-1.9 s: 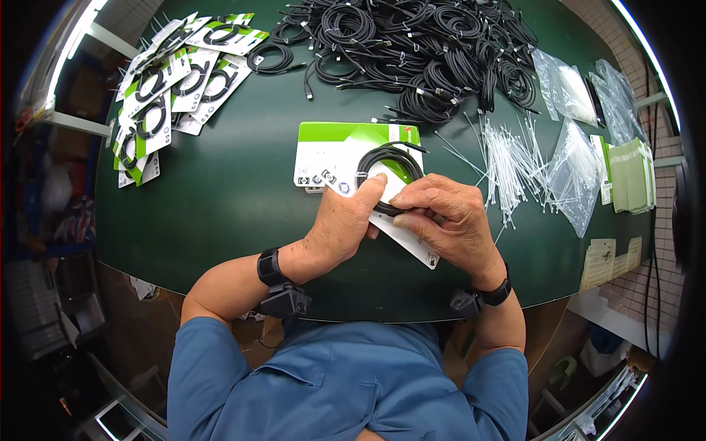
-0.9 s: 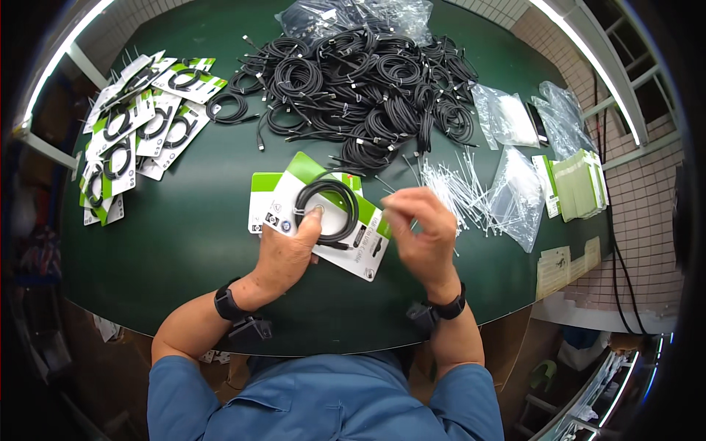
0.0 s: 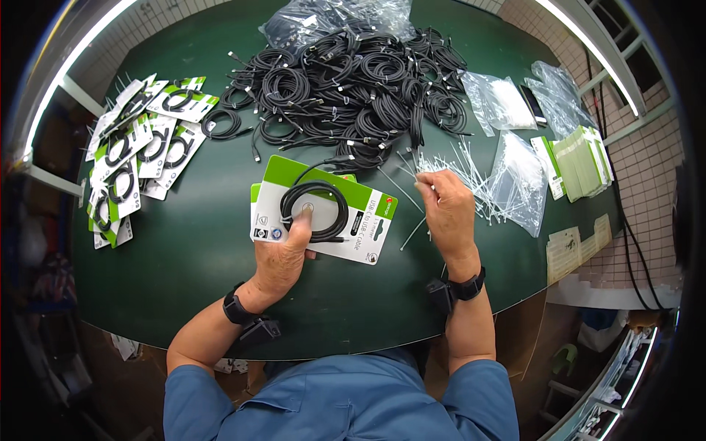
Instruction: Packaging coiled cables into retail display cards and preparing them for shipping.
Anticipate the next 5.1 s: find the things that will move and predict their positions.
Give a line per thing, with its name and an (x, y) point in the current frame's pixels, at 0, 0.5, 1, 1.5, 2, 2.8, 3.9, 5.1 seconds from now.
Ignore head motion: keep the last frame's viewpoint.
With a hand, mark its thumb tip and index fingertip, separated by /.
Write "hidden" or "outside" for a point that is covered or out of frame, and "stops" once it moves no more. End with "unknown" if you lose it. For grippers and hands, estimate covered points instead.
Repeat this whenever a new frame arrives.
green and white display card: (324, 211) (348, 260) (368, 309) (374, 317) (369, 323) (367, 325) (330, 185) (363, 186)
coiled black cable: (314, 212) (342, 268) (408, 328) (421, 337) hidden hidden (324, 185) (365, 194)
white zip tie: (417, 176) (442, 180) (404, 205) (412, 258) (394, 283) (377, 292) (328, 239) (349, 264)
left hand: (310, 211)/(304, 199) (332, 271)/(336, 251) (346, 310)/(364, 300) (352, 313)/(374, 310) (354, 319)/(374, 315) (356, 318)/(373, 312) (321, 192)/(316, 179) (359, 217)/(365, 195)
right hand: (421, 184)/(424, 177) (445, 176)/(448, 172) (406, 207)/(401, 199) (396, 267)/(397, 253) (376, 290)/(373, 280) (370, 294)/(364, 286) (363, 247)/(355, 253) (358, 260)/(351, 254)

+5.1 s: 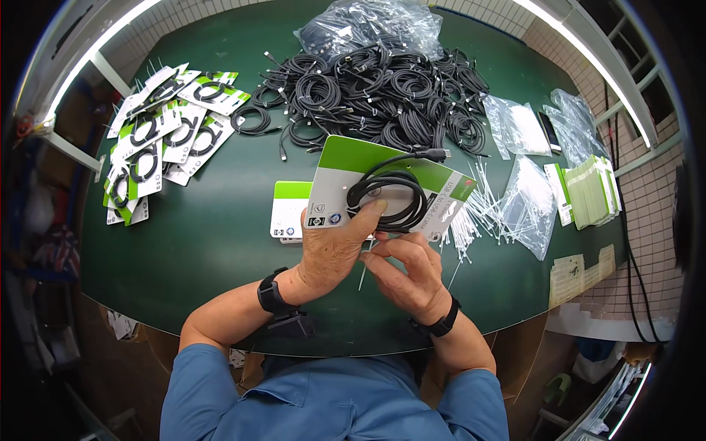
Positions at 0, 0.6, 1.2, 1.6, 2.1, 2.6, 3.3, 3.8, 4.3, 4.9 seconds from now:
coiled black cable: (387, 201) (383, 200) (383, 198) (382, 199) (394, 209) (399, 209) (402, 209) (403, 210) (403, 212) (398, 209)
white zip tie: (365, 265) (368, 270) (367, 275) (368, 277) (391, 231) (393, 230) (398, 237) (398, 238) (392, 241) (388, 244)
left hand: (379, 222)/(387, 201) (375, 216)/(381, 198) (379, 205)/(373, 183) (379, 204)/(372, 183) (386, 225)/(394, 209) (390, 224)/(400, 207) (389, 233)/(401, 210) (390, 234)/(399, 207) (397, 223)/(402, 212) (391, 219)/(394, 209)
right hand: (373, 262)/(369, 254) (367, 263)/(368, 262) (361, 273)/(367, 273) (363, 272)/(370, 272) (404, 229)/(417, 221) (406, 228)/(404, 220) (404, 254)/(398, 255) (404, 250)/(398, 250) (403, 236)/(402, 235) (399, 235)/(396, 228)

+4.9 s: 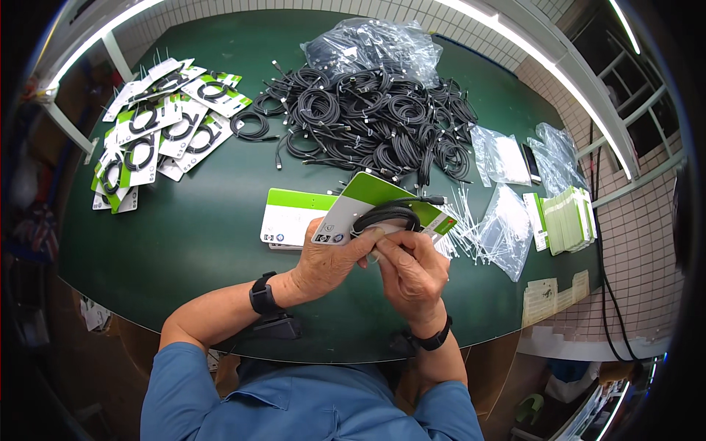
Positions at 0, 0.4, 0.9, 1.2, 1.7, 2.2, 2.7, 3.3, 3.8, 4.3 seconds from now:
green and white display card: (384, 214) (387, 231) (390, 255) (394, 254) (394, 251) (401, 255) (382, 268) (384, 219) (360, 259) (347, 259)
coiled black cable: (386, 225) (386, 242) (385, 263) (388, 262) (390, 249) (398, 262) (382, 281) (383, 230) (352, 266) (347, 267)
white zip tie: (375, 256) (373, 264) (368, 281) (374, 282) (372, 272) (384, 266) (399, 259) (372, 268) (350, 274) (354, 254)
left hand: (379, 234)/(382, 224) (377, 250)/(383, 239) (374, 262)/(380, 257) (383, 261)/(385, 256) (388, 251)/(385, 237) (393, 259)/(389, 250) (379, 268)/(377, 260) (368, 212)/(362, 162) (339, 264)/(357, 238) (332, 267)/(340, 260)
right hand: (385, 249)/(384, 242) (451, 230)/(455, 218) (398, 269)/(391, 243) (413, 261)/(398, 239) (411, 270)/(388, 251) (415, 240)/(399, 235) (418, 249)/(421, 250) (412, 237)/(421, 221) (380, 261)/(387, 244) (364, 269)/(369, 258)

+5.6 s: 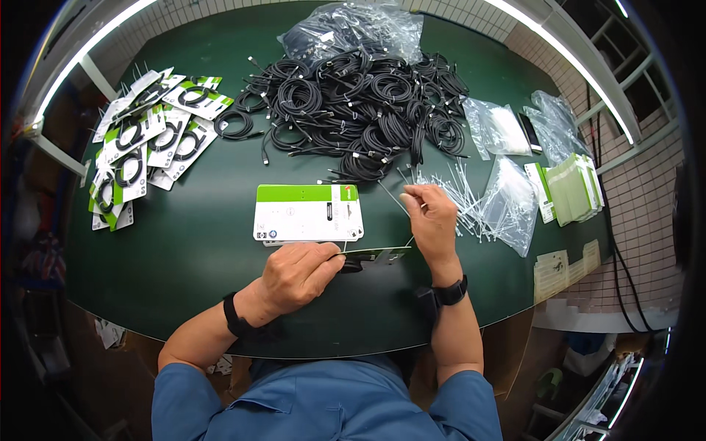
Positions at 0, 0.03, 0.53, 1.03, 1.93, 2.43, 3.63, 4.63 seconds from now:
green and white display card: (347, 257) (349, 259) (356, 266) (360, 271) (369, 273) (371, 269) (371, 271) (376, 280)
coiled black cable: (347, 266) (349, 266) (354, 273) (361, 278) (371, 279) (373, 274) (374, 276) (365, 285)
white zip tie: (345, 246) (347, 248) (353, 249) (362, 251) (370, 250) (368, 254) (365, 260) hidden
white zip tie: (393, 197) (393, 197) (393, 199) (405, 206) (391, 213) (379, 220) (376, 252) (370, 260)
left hand: (334, 262)/(336, 260) (335, 264)/(338, 261) (340, 270)/(342, 269) (345, 274)/(349, 272) (352, 278)/(360, 273) stops
right hand: (400, 201)/(407, 194) (399, 200)/(406, 193) (398, 205)/(406, 204) (396, 209)/(394, 213) (387, 212)/(385, 215) (375, 220)/(377, 222) (371, 242)/(373, 244) (373, 245)/(369, 242)

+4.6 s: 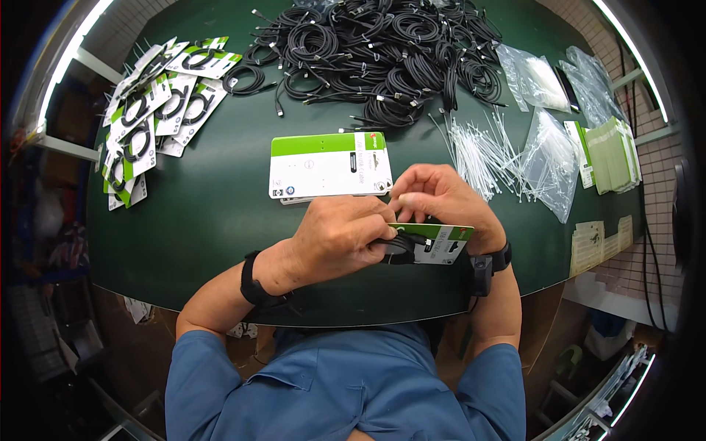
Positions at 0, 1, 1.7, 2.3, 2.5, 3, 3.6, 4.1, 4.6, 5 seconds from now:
green and white display card: (406, 243) (392, 238) (393, 240) (391, 239) (390, 238) (388, 234) stops
coiled black cable: (393, 248) (382, 240) (383, 243) (381, 242) stops
white zip tie: (398, 220) (392, 193) (387, 194) (391, 196) (397, 233) (393, 220) (391, 215) stops
left hand: (376, 235)/(383, 231) (374, 222)/(374, 212) (376, 226)/(377, 214) (373, 225)/(375, 214) (372, 223)/(374, 213) (373, 220)/(389, 201) (370, 219)/(386, 203) stops
right hand: (403, 201)/(398, 197) (384, 201)/(398, 195) (387, 185)/(395, 181) (390, 199)/(384, 186) (393, 223)/(383, 208) (398, 231)/(389, 221) (397, 231)/(402, 234) (395, 230)/(398, 233) (396, 230)/(399, 230) (393, 233)/(391, 234)

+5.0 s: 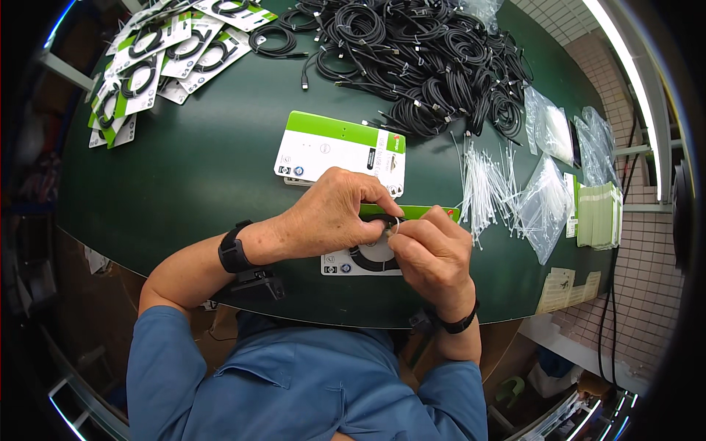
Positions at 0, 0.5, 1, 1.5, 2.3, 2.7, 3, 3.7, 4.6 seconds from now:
green and white display card: (389, 239) (397, 235) (410, 265) (432, 296) (445, 279) (414, 250) (417, 250) (418, 275) (468, 216)
coiled black cable: (378, 243) (385, 238) (392, 270) (419, 301) (438, 285) (403, 252) (406, 251) (409, 275) (452, 221)
left hand: (377, 224)/(395, 214) (378, 221)/(398, 211) (374, 249)/(398, 251) (398, 273)/(428, 296) (432, 282)/(447, 279) (413, 242)/(424, 231) (411, 248)/(423, 235) (415, 265)/(435, 253) (450, 196)/(452, 175)
right hand: (397, 242)/(398, 243) (454, 218)/(461, 223) (393, 235)/(384, 238) (433, 276)/(429, 272) (470, 254)/(467, 262) (451, 233)/(453, 234) (452, 225)/(454, 227) (453, 235)/(454, 232) (451, 261)/(465, 249)

